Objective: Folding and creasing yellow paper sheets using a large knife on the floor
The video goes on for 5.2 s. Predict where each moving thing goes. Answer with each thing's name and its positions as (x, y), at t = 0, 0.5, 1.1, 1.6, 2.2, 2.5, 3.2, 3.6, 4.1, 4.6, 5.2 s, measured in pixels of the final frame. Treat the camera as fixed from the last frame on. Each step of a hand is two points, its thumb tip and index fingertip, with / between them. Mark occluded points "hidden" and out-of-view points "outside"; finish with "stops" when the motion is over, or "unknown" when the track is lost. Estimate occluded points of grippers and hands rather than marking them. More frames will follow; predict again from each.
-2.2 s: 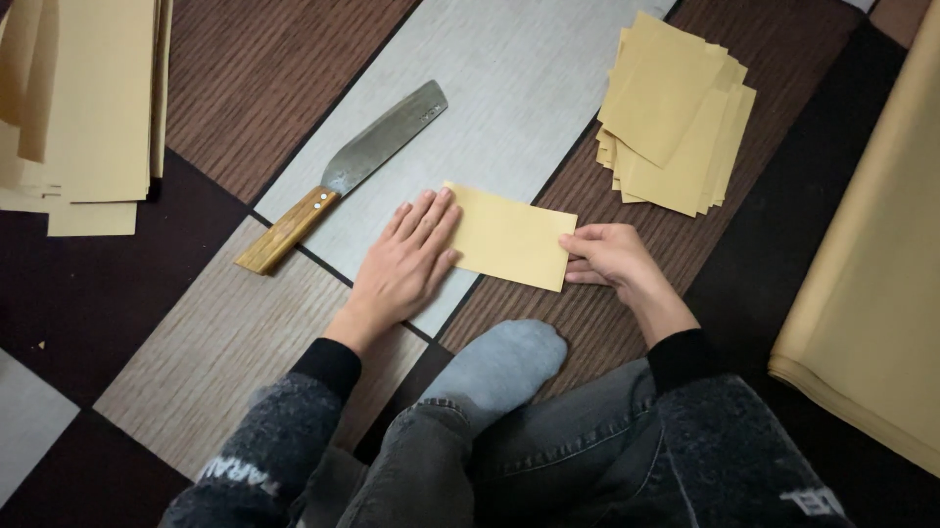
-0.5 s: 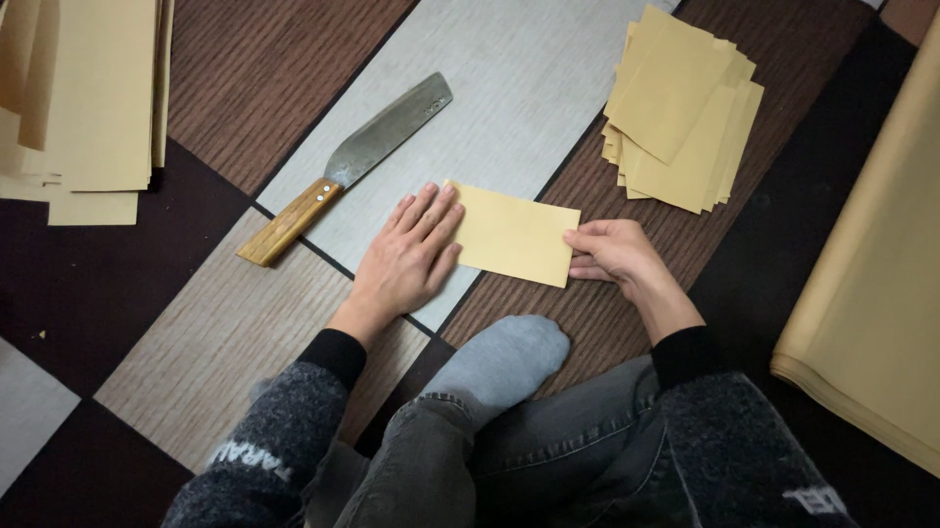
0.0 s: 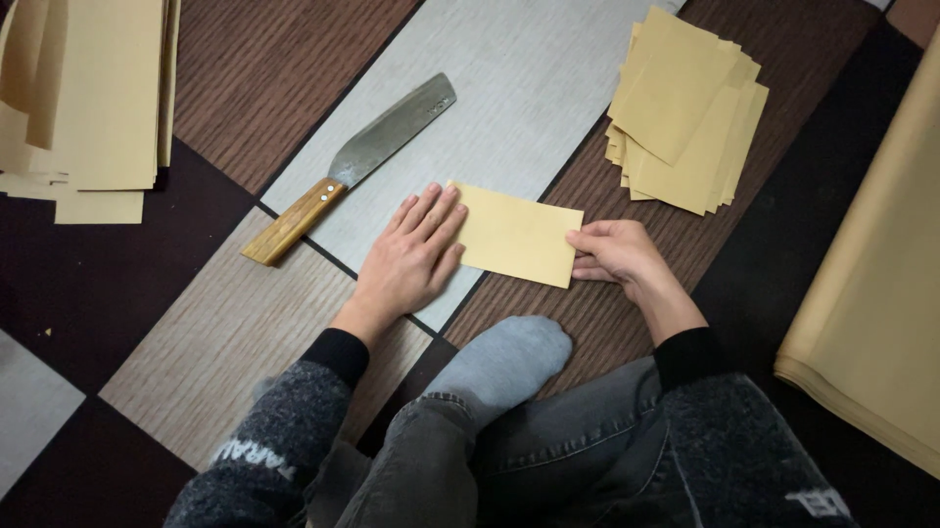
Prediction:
folded yellow paper sheet: (513, 235) (514, 234) (511, 234) (516, 233) (514, 231) (527, 230) (531, 232) (534, 231) (537, 228) (535, 240) (513, 201)
left hand: (463, 246)/(468, 203) (464, 247)/(468, 203) (466, 245)/(471, 201) (468, 246)/(470, 201) (472, 262)/(464, 203) (469, 294)/(465, 236) (466, 304)/(466, 255) (467, 306)/(466, 258) (470, 302)/(469, 252) (467, 297)/(468, 250) (393, 231)/(385, 189)
right hand: (571, 235)/(575, 240) (573, 234)/(578, 239) (578, 215)/(593, 199) (478, 222)/(464, 197) (479, 226)/(463, 201) (488, 227)/(477, 203) (482, 239)/(472, 205) (488, 231)/(475, 201) (492, 205)/(484, 178) (511, 224)/(532, 187) (530, 189)/(534, 176)

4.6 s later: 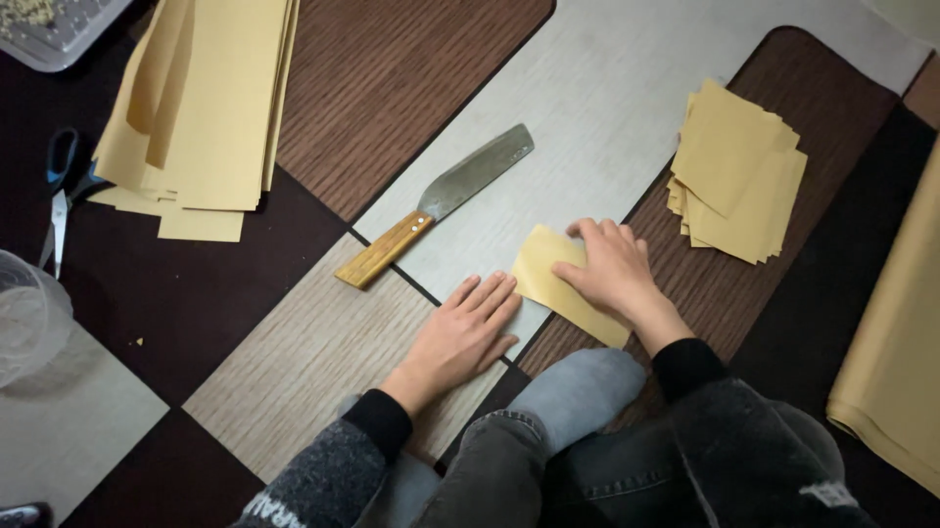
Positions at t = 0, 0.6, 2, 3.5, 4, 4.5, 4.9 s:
folded yellow paper sheet: (576, 286) (571, 249) (664, 341) (596, 260) (595, 247) (655, 185) (632, 147)
large knife with wooden handle: (441, 201) (441, 201) (441, 201) (441, 201) (441, 201) (457, 209) (430, 185)
left hand: (517, 338)/(519, 292) (462, 272)/(458, 233) (635, 259)/(628, 253) (521, 211)/(520, 229) (504, 200)/(505, 205) (441, 232)/(434, 203) (412, 214)/(393, 165)
right hand: (554, 269)/(574, 235) (590, 240)/(592, 228) (644, 331)/(653, 320) (591, 281)/(595, 288) (601, 271)/(611, 279) (668, 224)/(640, 216) (646, 205)/(626, 177)

